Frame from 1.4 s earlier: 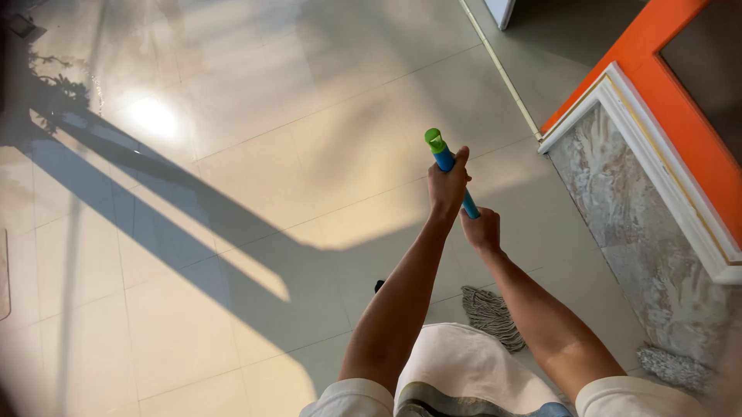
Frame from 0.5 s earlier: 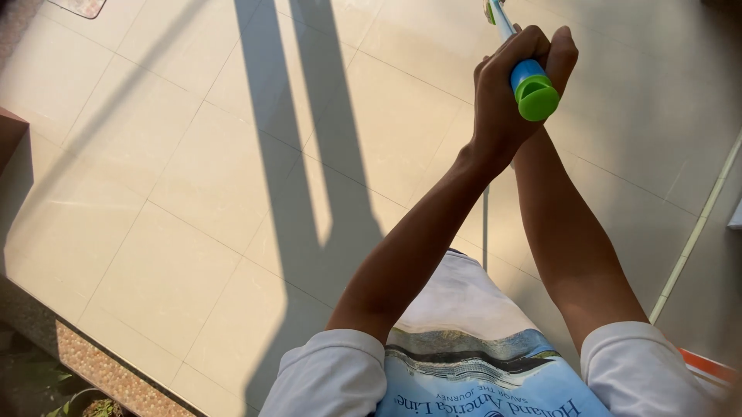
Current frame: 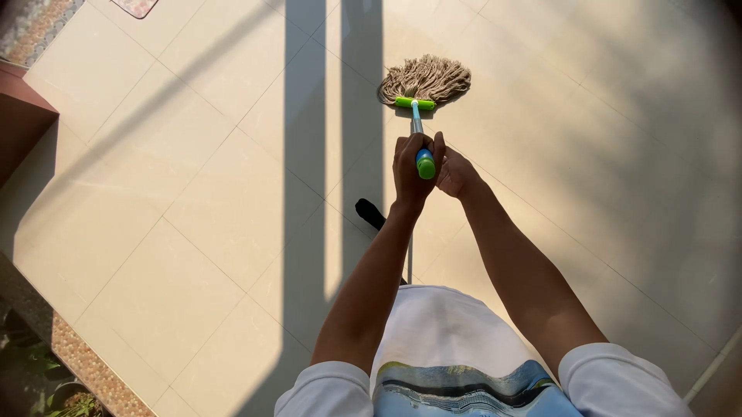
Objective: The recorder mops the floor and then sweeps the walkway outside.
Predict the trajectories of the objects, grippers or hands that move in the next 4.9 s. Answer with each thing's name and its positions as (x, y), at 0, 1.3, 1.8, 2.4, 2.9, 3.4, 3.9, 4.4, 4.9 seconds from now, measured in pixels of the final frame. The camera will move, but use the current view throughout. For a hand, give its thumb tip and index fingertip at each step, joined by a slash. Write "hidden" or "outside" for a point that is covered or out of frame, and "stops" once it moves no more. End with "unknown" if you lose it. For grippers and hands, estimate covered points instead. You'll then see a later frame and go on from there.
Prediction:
string mop with blue and green handle: (417, 123) outside outside outside outside outside outside outside outside
left hand: (443, 138)/(430, 150) outside outside outside outside outside outside outside outside
right hand: (440, 141)/(427, 147) outside outside outside outside outside outside outside outside

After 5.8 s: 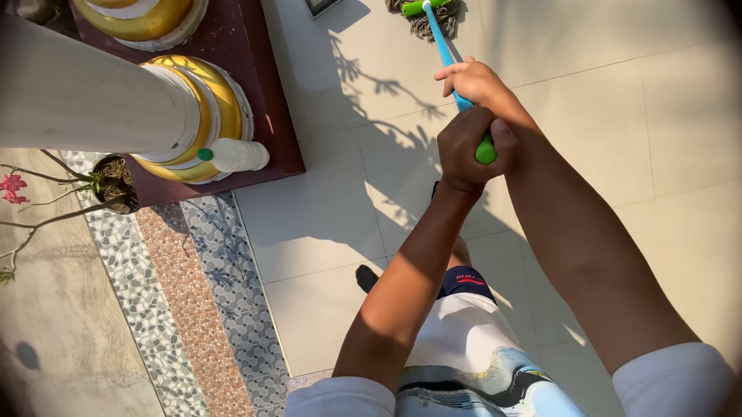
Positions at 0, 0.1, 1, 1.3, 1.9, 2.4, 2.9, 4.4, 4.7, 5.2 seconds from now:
string mop with blue and green handle: (445, 53) (423, 109) (451, 398) outside outside outside outside outside outside (280, 401)
left hand: (494, 119)/(489, 131) (440, 172)/(446, 177) outside outside outside outside outside outside outside outside
right hand: (448, 88)/(444, 71) (428, 125)/(414, 131) (419, 335)/(420, 338) (441, 403)/(442, 396) outside outside outside outside outside (294, 402)/(297, 399)

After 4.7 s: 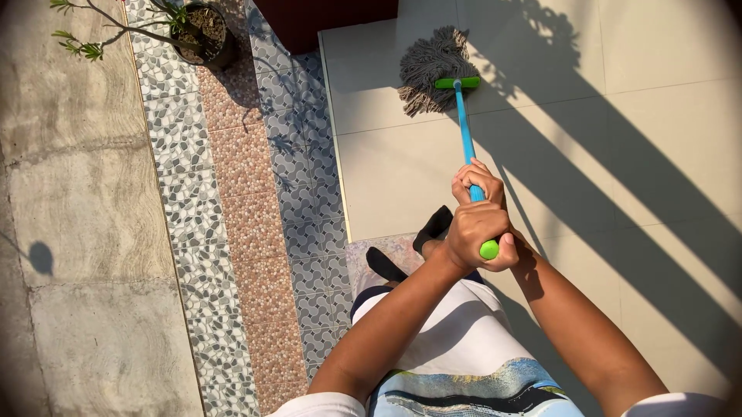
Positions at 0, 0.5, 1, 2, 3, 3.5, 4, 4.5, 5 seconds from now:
string mop with blue and green handle: (466, 137) outside outside (521, 17) outside (486, 2) (477, 197) (435, 293) outside
left hand: (506, 233)/(493, 235) (536, 56)/(530, 61) outside (611, 60)/(596, 74) outside outside (516, 298)/(501, 298) outside/(459, 415) outside
right hand: (451, 184)/(466, 190) (486, 29)/(495, 17) outside (510, 52)/(513, 61) outside outside/(457, 22) (485, 195)/(481, 218) (437, 284)/(434, 274) (382, 381)/(375, 388)

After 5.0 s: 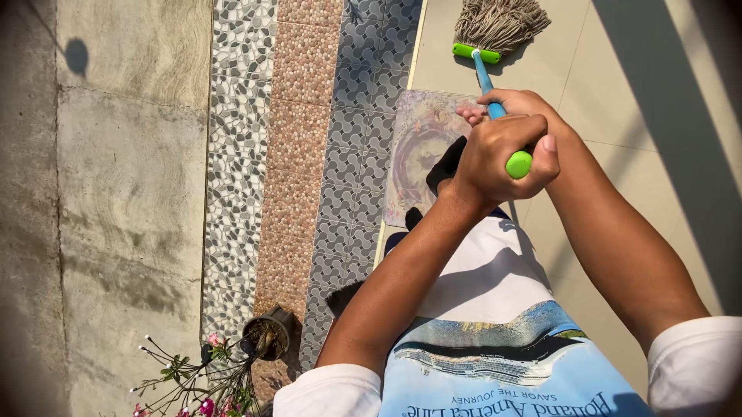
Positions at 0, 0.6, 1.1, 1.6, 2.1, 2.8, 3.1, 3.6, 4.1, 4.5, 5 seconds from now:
string mop with blue and green handle: (485, 83) outside outside outside (439, 37) outside outside outside outside outside outside
left hand: (548, 143)/(523, 156) (561, 88)/(549, 92) outside outside/(563, 4) (555, 40)/(520, 69) outside outside outside outside outside outside
right hand: (477, 99)/(462, 111) (503, 44)/(511, 46) outside outside (466, 40)/(469, 45) outside outside outside outside/(687, 6) outside outside

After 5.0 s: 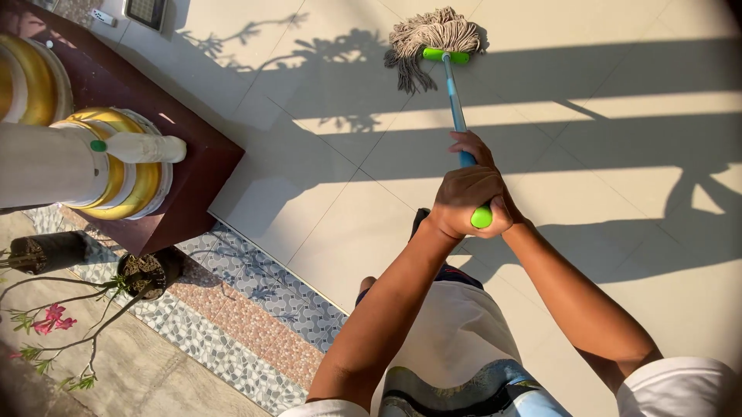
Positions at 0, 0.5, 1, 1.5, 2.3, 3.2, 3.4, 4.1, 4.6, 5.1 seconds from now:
string mop with blue and green handle: (456, 107) outside outside outside outside outside outside outside outside outside
left hand: (496, 199)/(493, 199) outside outside outside outside outside outside outside outside outside
right hand: (464, 174)/(455, 143) (491, 5)/(489, 16) outside outside outside outside outside outside outside outside

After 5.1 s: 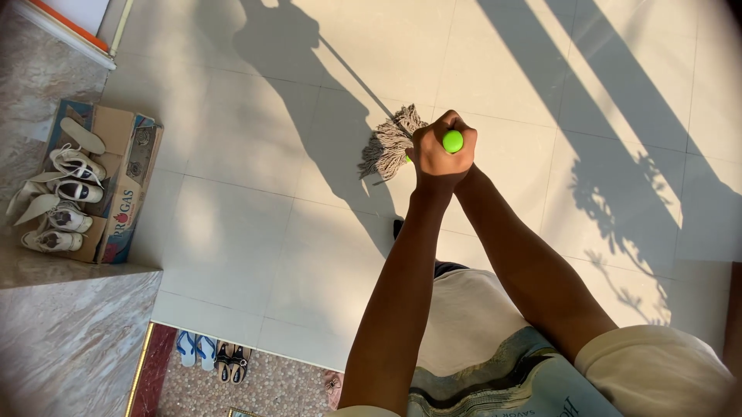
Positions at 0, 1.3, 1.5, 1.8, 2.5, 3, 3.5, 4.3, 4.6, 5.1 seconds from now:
string mop with blue and green handle: (417, 148) outside outside outside outside outside outside outside outside outside
left hand: (460, 128)/(449, 138) outside outside outside outside outside outside outside outside outside
right hand: (419, 159)/(424, 153) outside outside outside outside outside outside outside outside outside

